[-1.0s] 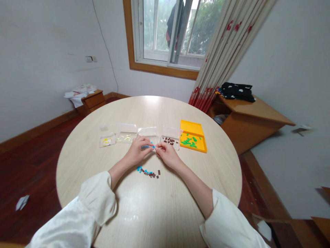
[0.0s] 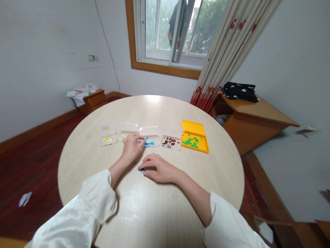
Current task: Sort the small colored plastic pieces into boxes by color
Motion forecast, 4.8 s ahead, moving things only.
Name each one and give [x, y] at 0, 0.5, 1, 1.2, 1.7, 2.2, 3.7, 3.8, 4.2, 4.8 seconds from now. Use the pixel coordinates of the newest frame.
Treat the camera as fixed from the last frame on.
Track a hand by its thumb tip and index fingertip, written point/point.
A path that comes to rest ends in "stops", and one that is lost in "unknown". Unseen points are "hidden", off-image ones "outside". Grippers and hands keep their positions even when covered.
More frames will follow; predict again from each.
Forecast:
small blue plastic piece: hidden hidden [147, 163] [150, 155] [155, 147] hidden hidden hidden hidden hidden
small blue plastic piece: hidden hidden hidden hidden hidden [143, 165] [153, 154] [153, 151] [155, 148] [156, 146]
left hand: [145, 140]/[145, 141] [145, 139]/[145, 140] [146, 139]/[147, 140] [148, 141]/[149, 144] [154, 148]/[155, 149] [144, 139]/[145, 141] [146, 140]/[147, 140] [148, 142]/[150, 142] [153, 148]/[155, 148] [153, 147]/[154, 148]
right hand: [144, 174]/[138, 172] [146, 165]/[142, 168] [150, 162]/[147, 166] [153, 156]/[150, 157] [156, 148]/[158, 149] [149, 161]/[143, 165] [154, 154]/[152, 153] [154, 152]/[154, 151] [154, 148]/[158, 147] [157, 144]/[162, 144]

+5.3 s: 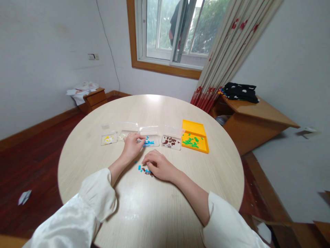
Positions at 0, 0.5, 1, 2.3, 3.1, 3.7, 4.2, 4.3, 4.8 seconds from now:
rectangular blue plastic piece: [139, 167] [145, 161] [149, 161] [156, 146] [155, 145] [140, 141] [142, 140] hidden hidden
left hand: [145, 139]/[146, 140] [143, 138]/[146, 139] [143, 139]/[145, 140] [154, 148]/[155, 146] [153, 147]/[152, 147] [147, 141]/[147, 142] [145, 140]/[145, 141] stops
right hand: [149, 162]/[143, 166] [151, 162]/[143, 164] [152, 160]/[145, 161] [158, 148]/[158, 149] [159, 147]/[158, 147] [156, 151]/[152, 151] [144, 169]/[139, 166] [142, 175]/[135, 169] [140, 173]/[136, 168]

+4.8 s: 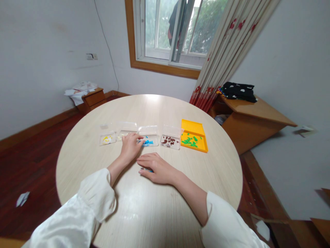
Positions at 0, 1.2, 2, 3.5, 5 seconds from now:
small blue plastic piece: hidden hidden hidden [149, 165] [154, 146]
left hand: [143, 140]/[143, 140] [152, 147]/[152, 148] [152, 149]/[153, 150] [143, 140]/[144, 141] [154, 148]/[153, 147]
right hand: [139, 173]/[135, 168] [156, 150]/[152, 144] [157, 149]/[153, 141] [153, 165]/[146, 167] [156, 149]/[153, 148]

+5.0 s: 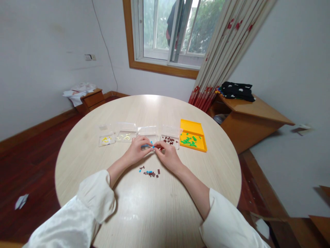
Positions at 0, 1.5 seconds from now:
small blue plastic piece: [153, 147] [139, 142]
left hand: [153, 148]/[153, 148] [142, 141]/[143, 141]
right hand: [155, 149]/[152, 148] [152, 164]/[150, 169]

